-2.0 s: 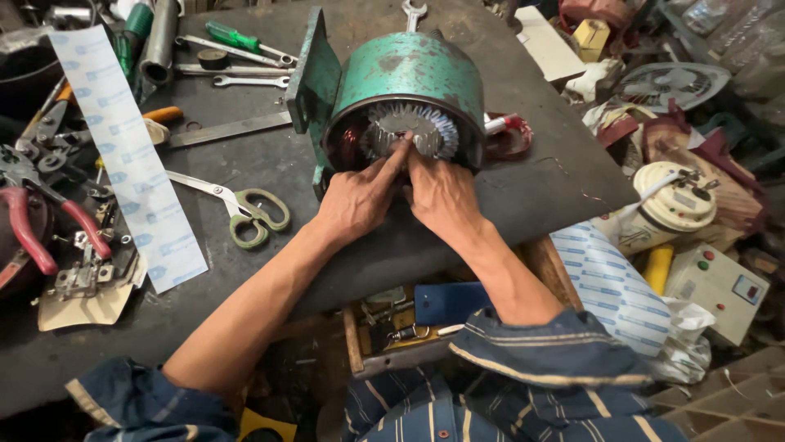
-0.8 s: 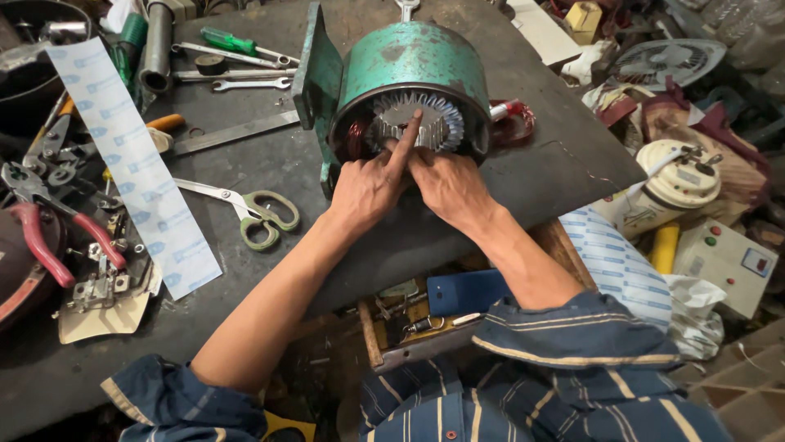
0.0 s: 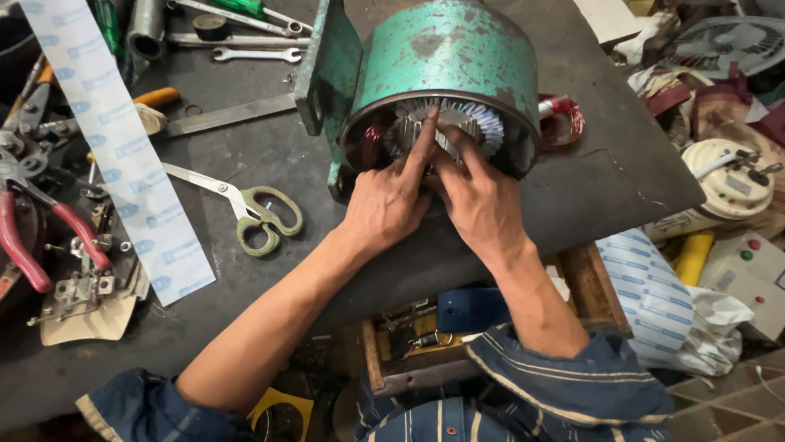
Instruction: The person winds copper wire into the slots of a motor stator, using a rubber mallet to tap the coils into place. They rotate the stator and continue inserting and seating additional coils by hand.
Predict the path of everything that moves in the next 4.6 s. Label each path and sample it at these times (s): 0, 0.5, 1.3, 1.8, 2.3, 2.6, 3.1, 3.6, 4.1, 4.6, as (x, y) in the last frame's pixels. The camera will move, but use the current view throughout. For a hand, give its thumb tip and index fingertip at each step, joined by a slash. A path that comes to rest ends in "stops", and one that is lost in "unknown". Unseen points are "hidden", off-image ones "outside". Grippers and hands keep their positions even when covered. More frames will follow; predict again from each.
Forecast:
left hand: (422, 198)/(425, 113) (417, 194)/(418, 118) (415, 193)/(425, 120) (414, 190)/(434, 125) (429, 206)/(436, 119) (437, 191)/(439, 108) (418, 171)/(428, 102) (423, 166)/(436, 105) (424, 189)/(434, 119) (416, 188)/(410, 109)
right hand: (438, 178)/(436, 151) (438, 183)/(430, 155) (443, 186)/(432, 157) (440, 188)/(423, 150) (438, 182)/(419, 140) (445, 163)/(437, 143) (447, 175)/(451, 170) (449, 171)/(451, 168) (445, 171)/(423, 134) (449, 187)/(451, 165)

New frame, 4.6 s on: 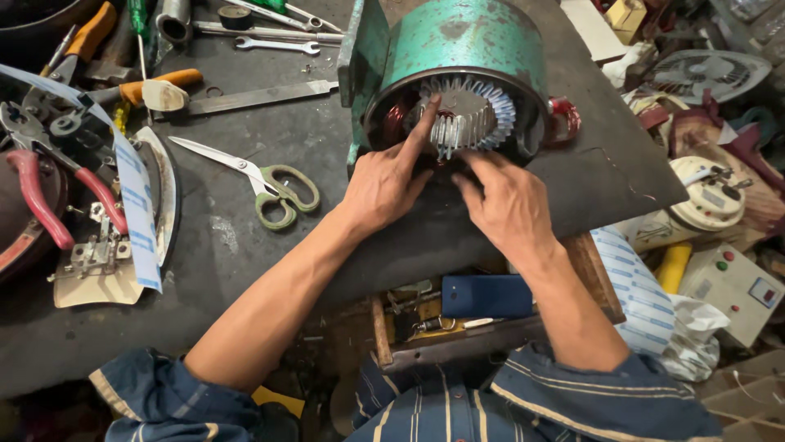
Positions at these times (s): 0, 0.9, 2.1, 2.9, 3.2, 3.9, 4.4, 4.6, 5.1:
left hand: (424, 177)/(426, 97) (442, 189)/(440, 106) (440, 201)/(445, 113) (427, 211)/(432, 140) (439, 206)/(447, 122) (442, 186)/(447, 104) (448, 188)/(449, 101) (448, 189)/(457, 101) (439, 178)/(452, 104)
right hand: (458, 174)/(460, 153) (457, 165)/(465, 157) (452, 179)/(458, 177) (447, 186)/(450, 182) (448, 175)/(456, 172) (457, 174)/(456, 167) (464, 168)/(473, 163) (467, 173)/(473, 176) (457, 183)/(458, 174)

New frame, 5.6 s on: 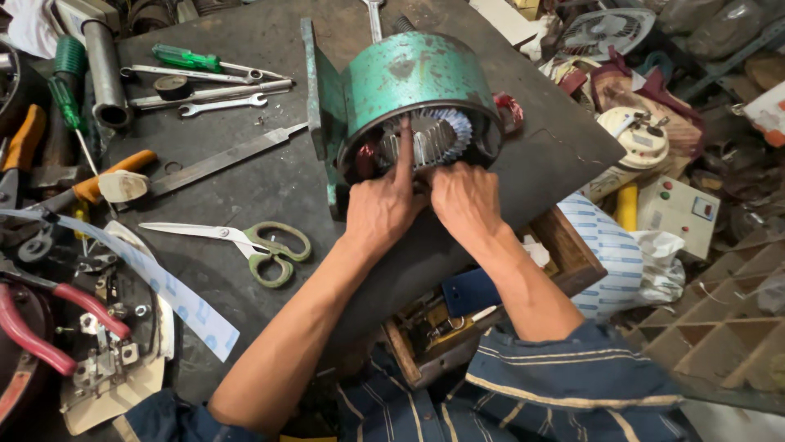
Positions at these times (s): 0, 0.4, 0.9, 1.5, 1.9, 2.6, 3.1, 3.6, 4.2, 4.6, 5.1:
red-tipped mallet with gray grip: (406, 26) (406, 26) (406, 26) (406, 26) (406, 26) (502, 24) (551, 109) (523, 166) (520, 158) stops
left hand: (423, 198)/(399, 122) (415, 206)/(404, 174) (410, 252)/(405, 236) (411, 260)/(403, 246) (413, 252)/(406, 243) (417, 247)/(408, 241) stops
right hand: (437, 182)/(434, 178) (422, 193)/(421, 176) (437, 210)/(417, 188) (471, 196)/(468, 181) (477, 77)/(480, 65) (498, 61)/(501, 50) (528, 125)/(523, 110) (528, 165)/(516, 147) (446, 194)/(430, 174) stops

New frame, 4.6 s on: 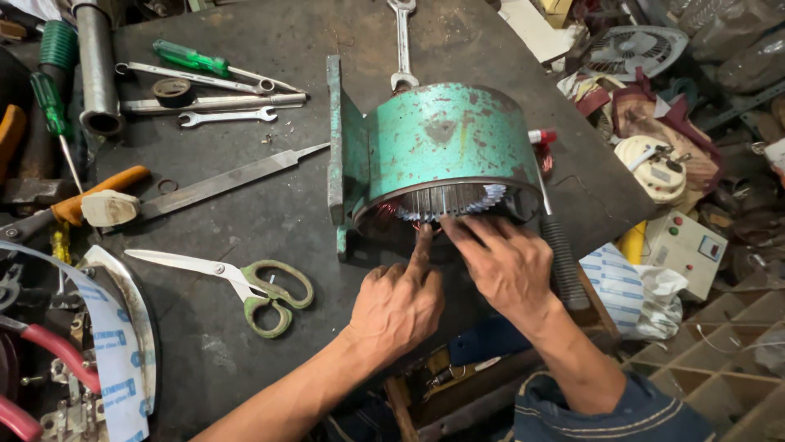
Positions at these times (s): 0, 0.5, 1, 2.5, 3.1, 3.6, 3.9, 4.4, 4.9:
red-tipped mallet with gray grip: (548, 216) (548, 216) (548, 216) (548, 216) (646, 279) (512, 294) (510, 290) stops
left hand: (432, 288)/(419, 288) (431, 292)/(421, 288) (433, 291)/(420, 287) (424, 298)/(418, 272) (422, 293)/(418, 272) (423, 295)/(415, 278) (424, 298)/(418, 279) (423, 298)/(418, 274) (444, 310)/(443, 293)
right hand: (465, 242)/(448, 219) (465, 243)/(447, 219) (459, 240)/(450, 219) (532, 255)/(552, 211) (609, 314)/(636, 268) (519, 326)/(521, 287) (522, 322)/(519, 284) (519, 319)/(512, 283) (520, 319)/(519, 277)

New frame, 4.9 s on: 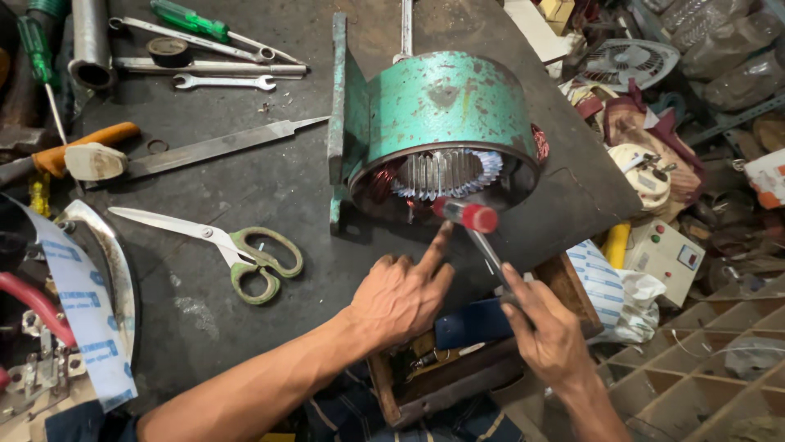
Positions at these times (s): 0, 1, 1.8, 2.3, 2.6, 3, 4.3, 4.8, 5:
red-tipped mallet with gray grip: (497, 270) (464, 271) (468, 280) (468, 262) (502, 254) (498, 260) (500, 260) (499, 277) (488, 272)
left hand: (432, 293)/(432, 276) (443, 310)/(442, 293) (446, 314)/(447, 295) (444, 316)/(438, 302) (444, 313)/(439, 295) (444, 314)/(439, 295) (444, 312)/(435, 300) (443, 311)/(438, 294) (444, 317)/(434, 307)
right hand: (506, 305)/(508, 263) (496, 303)/(476, 273) (500, 292)/(469, 264) (504, 291)/(473, 254) (505, 291)/(503, 248) (498, 294)/(495, 251) (518, 289)/(507, 254) (523, 305)/(504, 269) (513, 297)/(490, 265)

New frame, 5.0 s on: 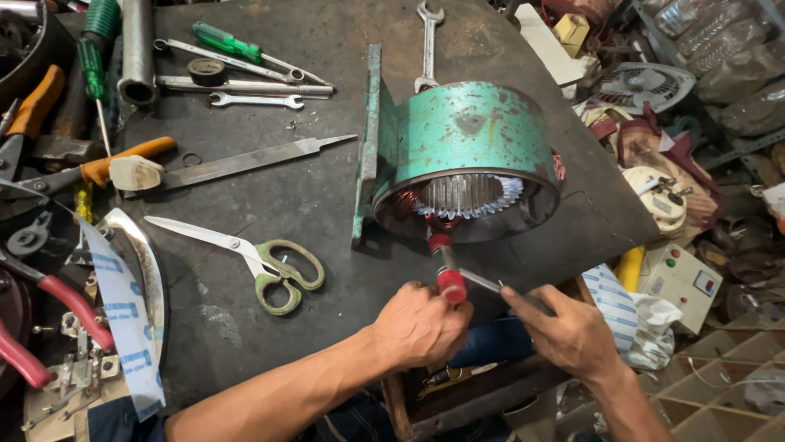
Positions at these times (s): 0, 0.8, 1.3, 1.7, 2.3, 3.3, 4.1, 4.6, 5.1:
red-tipped mallet with gray grip: (503, 291) (443, 297) (356, 264) stops
left hand: (458, 334)/(448, 324) (477, 382)/(465, 369) (469, 390)/(460, 374) (472, 389)/(463, 373) (439, 273)/(430, 258) (443, 277)/(439, 260) (436, 281)/(430, 263) (430, 278)/(425, 265) (431, 283)/(424, 278)
right hand: (527, 317)/(505, 284) (462, 317)/(439, 276) (438, 237)/(448, 219) (432, 233)/(441, 228) (458, 239)/(450, 221) (463, 230)/(445, 198) (478, 265)/(476, 235) (450, 263)/(456, 230) (450, 264)/(458, 231)

